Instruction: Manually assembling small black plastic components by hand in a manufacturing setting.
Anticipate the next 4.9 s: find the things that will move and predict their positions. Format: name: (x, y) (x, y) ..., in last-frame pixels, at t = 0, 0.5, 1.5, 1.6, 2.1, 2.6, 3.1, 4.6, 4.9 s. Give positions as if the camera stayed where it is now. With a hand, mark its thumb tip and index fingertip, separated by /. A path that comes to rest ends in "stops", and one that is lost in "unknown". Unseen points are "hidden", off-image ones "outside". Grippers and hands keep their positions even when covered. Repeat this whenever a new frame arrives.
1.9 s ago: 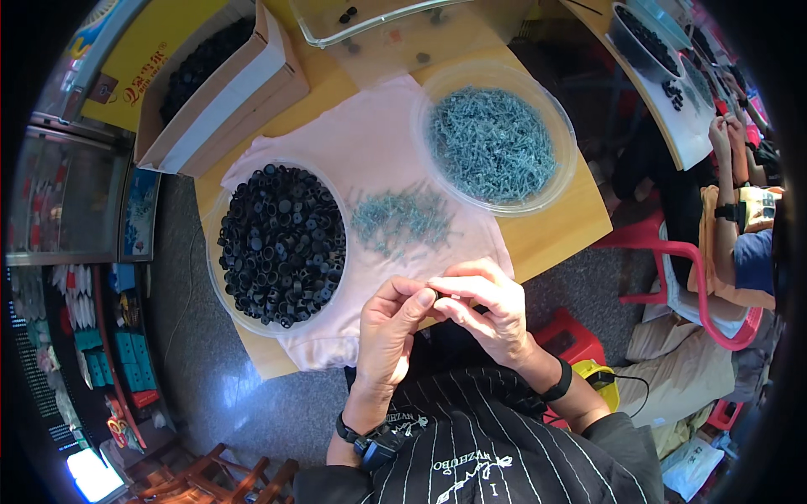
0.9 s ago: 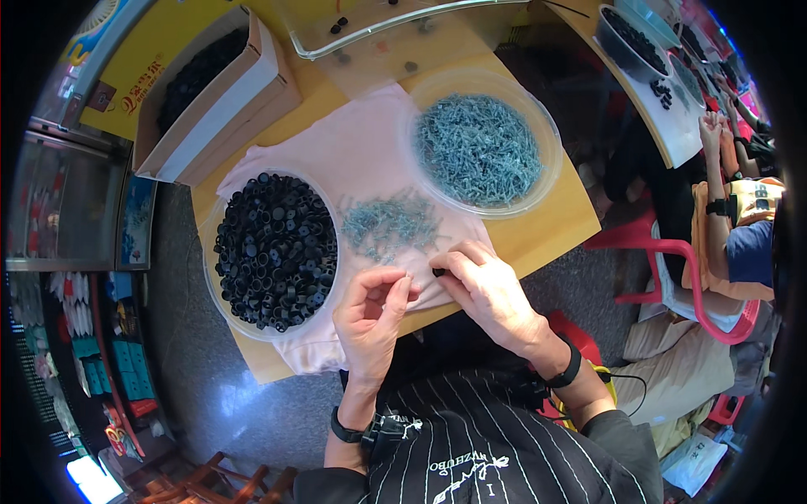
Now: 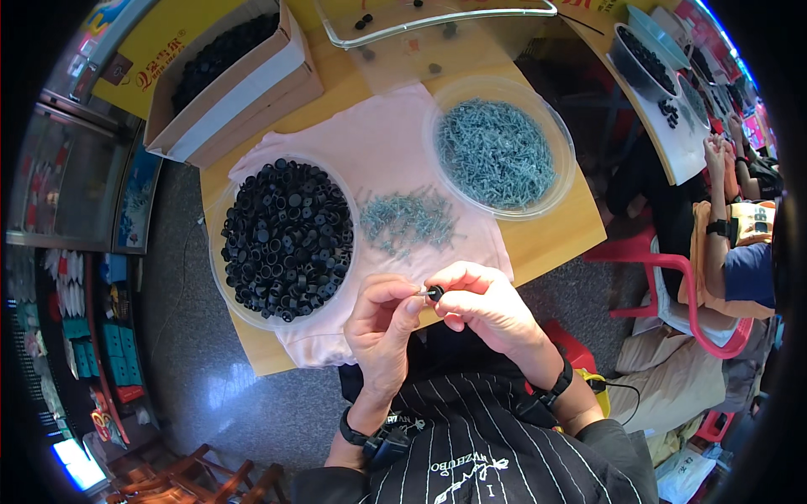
small black plastic insert: (435, 292) (434, 293) (420, 325) (422, 325) (439, 319) (416, 315) (400, 315) (410, 304) (415, 299)
black plastic cap: hidden hidden (399, 303) (404, 302) (409, 312) (384, 318) (375, 316) (402, 302) (407, 298)
left hand: (416, 300)/(410, 292) (420, 305)/(412, 295) (405, 316)/(392, 300) (408, 317)/(395, 297) (404, 319)/(399, 296) (382, 330)/(375, 307) (367, 328)/(359, 301) (394, 314)/(391, 290) (397, 312)/(395, 289)
right hand: (443, 301)/(430, 284) (442, 302)/(430, 284) (424, 336)/(416, 310) (425, 338)/(416, 314) (439, 330)/(431, 306) (424, 330)/(420, 304) (407, 331)/(405, 298) (423, 313)/(416, 291) (427, 309)/(421, 284)

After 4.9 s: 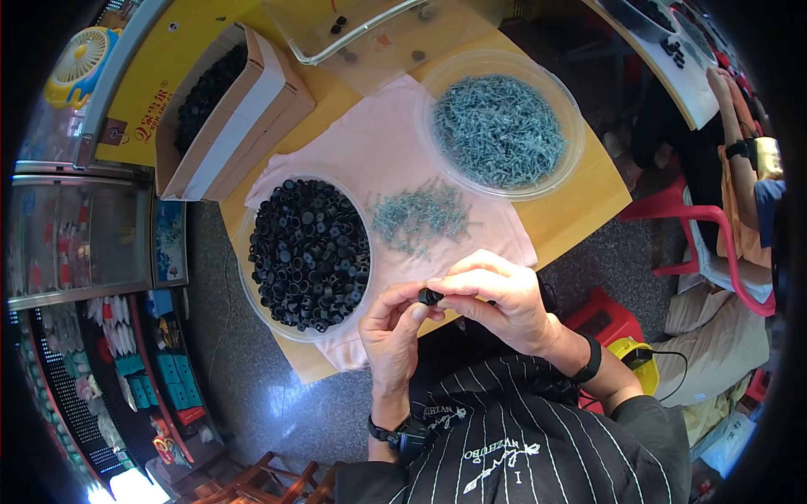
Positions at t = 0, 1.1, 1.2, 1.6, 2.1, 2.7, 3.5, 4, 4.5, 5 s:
black plastic cap: (427, 296) (434, 289) (435, 286) (440, 285) (442, 282) (427, 270) hidden hidden hidden hidden
small black plastic insert: hidden hidden hidden hidden hidden hidden hidden (411, 277) (463, 266) (459, 262)
left hand: (420, 310)/(416, 288) (431, 301)/(426, 278) (433, 301)/(426, 279) (434, 300)/(425, 286) (440, 299)/(429, 289) (426, 292)/(414, 273) (331, 264)/(325, 260) (401, 282)/(397, 276) (422, 261)/(419, 248) (419, 267)/(416, 253)
right hand: (448, 304)/(437, 282) (454, 295)/(437, 276) (452, 296)/(437, 274) (453, 295)/(436, 265) (454, 290)/(443, 265) (445, 271)/(431, 245) (381, 110)/(381, 88) (419, 286)/(412, 265) (471, 276)/(469, 263) (470, 276)/(465, 258)

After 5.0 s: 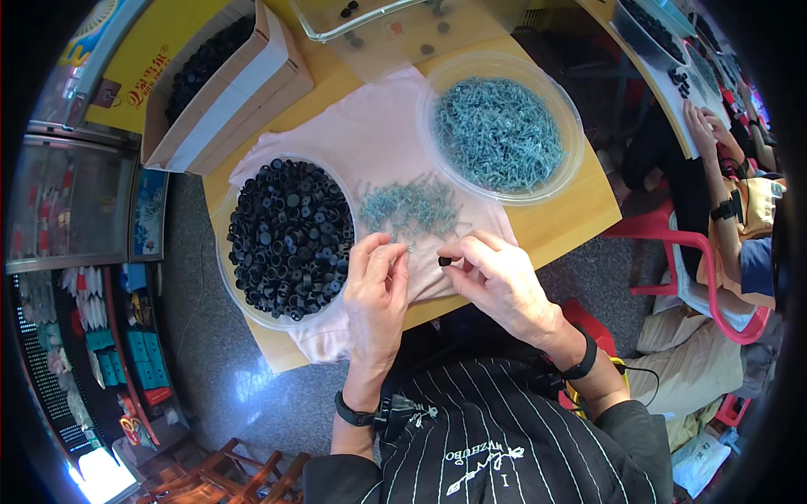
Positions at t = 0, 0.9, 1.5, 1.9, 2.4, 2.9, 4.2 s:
thin translucent blue plastic pin: (410, 247) (412, 263) (413, 275) (421, 270) (410, 264) (420, 263) (422, 269)
left hand: (403, 262)/(401, 247) (401, 266)/(397, 251) (402, 267)/(403, 269) (400, 267)/(407, 260) (415, 276)/(398, 259) (422, 281)/(406, 253) (416, 279)/(408, 271)
right hand: (455, 276)/(452, 257) (431, 270)/(428, 257) (435, 286)/(427, 274) (436, 274)/(430, 275) (433, 270)/(426, 273) (438, 270)/(430, 277) (432, 273)/(433, 278)

